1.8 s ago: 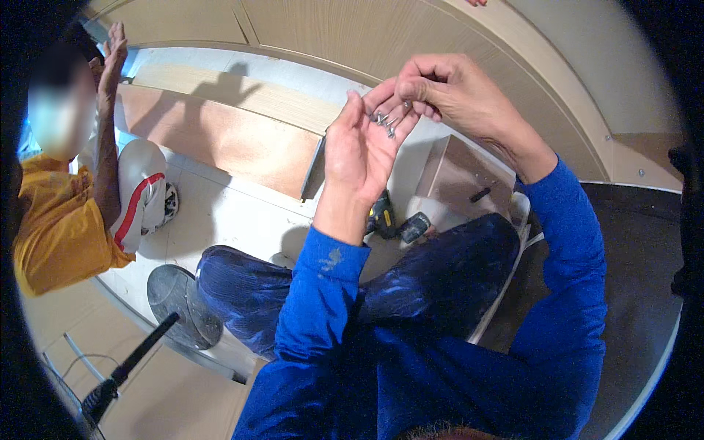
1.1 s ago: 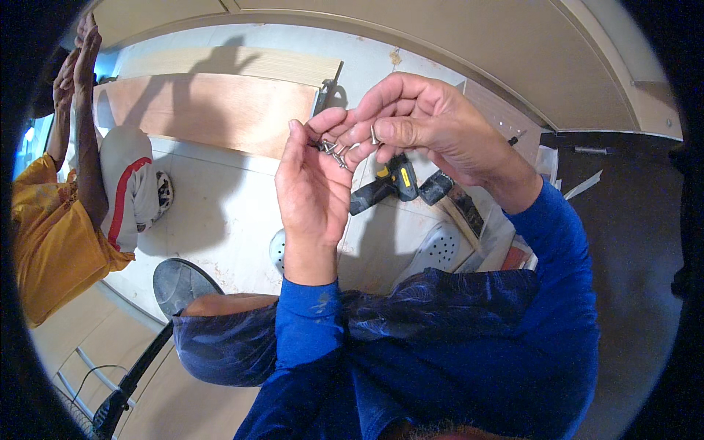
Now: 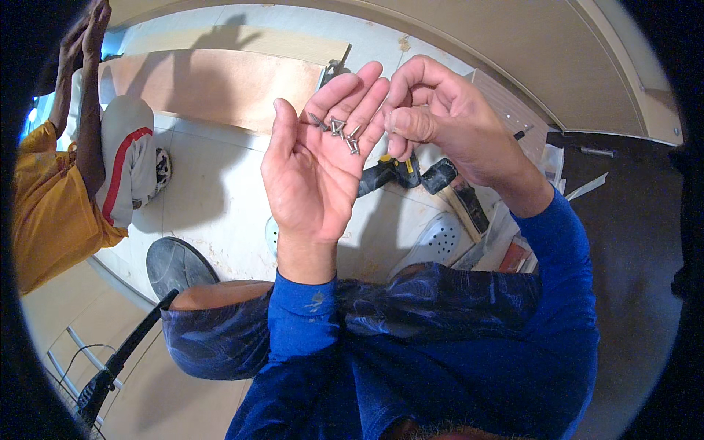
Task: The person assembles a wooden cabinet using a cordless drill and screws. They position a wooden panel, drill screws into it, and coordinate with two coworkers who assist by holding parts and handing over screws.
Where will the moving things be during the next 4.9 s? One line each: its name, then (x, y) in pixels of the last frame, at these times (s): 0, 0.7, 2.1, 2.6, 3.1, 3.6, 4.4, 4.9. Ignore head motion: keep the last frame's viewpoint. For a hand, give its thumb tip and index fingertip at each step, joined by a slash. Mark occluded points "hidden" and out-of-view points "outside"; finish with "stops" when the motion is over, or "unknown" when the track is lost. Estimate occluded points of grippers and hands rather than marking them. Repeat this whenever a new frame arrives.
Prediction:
handful of small silver screws: (339, 131) (341, 133) (342, 130) (345, 132) (349, 137) (350, 145) (353, 158) (323, 158)
small silver screw: hidden hidden hidden hidden (357, 127) (360, 133) (368, 122) (322, 119)
left hand: (274, 100)/(348, 71) (277, 105)/(351, 77) (259, 104)/(352, 61) (261, 107)/(355, 64) (274, 112)/(357, 71) (280, 114)/(361, 79) (308, 110)/(369, 96) (344, 117)/(357, 120)
right hand: (396, 118)/(392, 104) (373, 141)/(370, 126) (371, 133)/(360, 120) (371, 140)/(367, 124) (372, 133)/(373, 123) (372, 127)/(370, 128) (370, 110)/(361, 105) (362, 108)/(363, 101)

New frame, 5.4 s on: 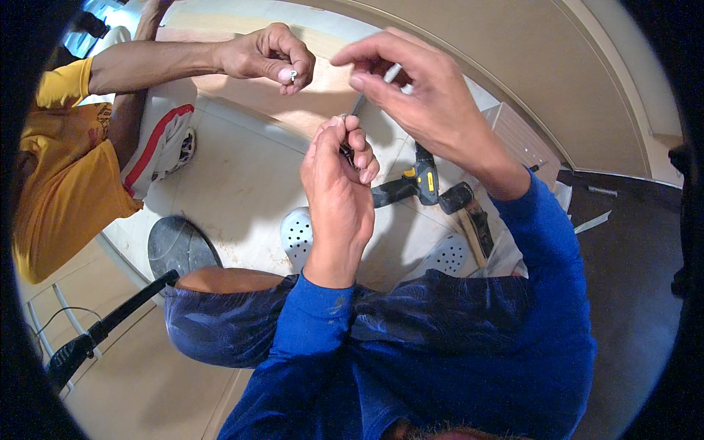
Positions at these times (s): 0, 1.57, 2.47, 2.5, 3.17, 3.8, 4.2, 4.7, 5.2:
small silver screw: (343, 117) hidden (350, 161) (354, 161) (392, 162) (400, 168) (401, 173) (406, 177) (415, 181)
small silver screw: (293, 76) hidden hidden hidden (426, 169) (417, 172) (407, 178) (413, 182) (420, 187)
left hand: (336, 123)/(352, 121) (124, 242)/(134, 236) (347, 164)/(351, 167) (350, 164)/(353, 167) (388, 164)/(395, 170) (393, 170)/(404, 178) (390, 173)/(400, 186) (398, 177)/(406, 187) (407, 180)/(417, 191)
right hand: (357, 80)/(343, 61) (401, 125)/(394, 124) (409, 168)/(411, 158) (409, 166)/(411, 157) (431, 167)/(414, 161) (422, 169)/(413, 164) (413, 177)/(408, 168) (417, 183)/(420, 167) (423, 183)/(429, 172)

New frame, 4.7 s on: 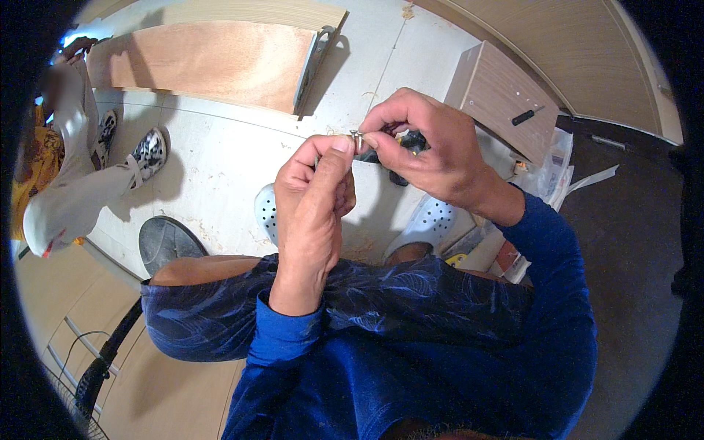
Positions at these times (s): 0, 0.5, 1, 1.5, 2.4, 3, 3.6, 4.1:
small silver screw: (360, 142) (367, 146) (374, 144) (376, 153) (366, 139) (320, 104) hidden hidden
left hand: (340, 138)/(357, 149) (351, 139)/(369, 152) (360, 144)/(357, 151) (368, 156)/(354, 154) (275, 206)/(276, 211) (220, 117)/(225, 139) (287, 108)/(296, 127) (298, 91)/(310, 96)
right hand: (370, 141)/(369, 120) (377, 141)/(376, 124) (386, 130)/(372, 119) (380, 146)/(373, 143) (369, 143)/(368, 133) (325, 104)/(325, 102) (323, 111)/(326, 107) (314, 101)/(313, 97)

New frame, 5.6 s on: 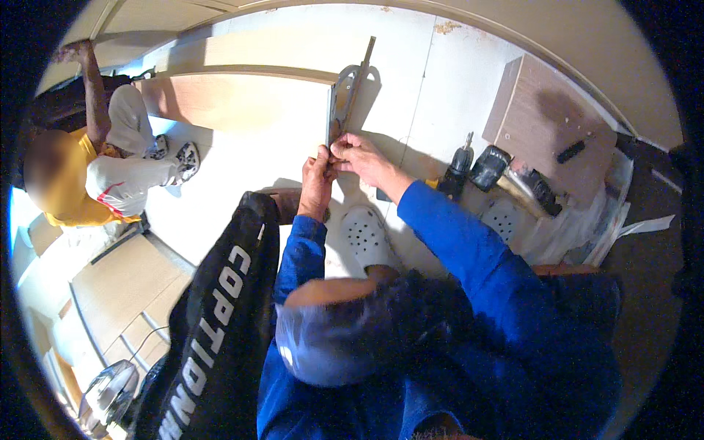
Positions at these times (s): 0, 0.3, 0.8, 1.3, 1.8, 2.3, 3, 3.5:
left hand: (314, 144)/(325, 161) (277, 146)/(301, 158) (265, 184)/(274, 183) (282, 175)/(293, 178) (253, 134)/(260, 147) (161, 53)/(167, 72) unknown
right hand: (331, 146)/(332, 148) (335, 141)/(328, 148) (356, 129)/(357, 131) (372, 133)/(371, 136) (471, 93)/(481, 103) unknown

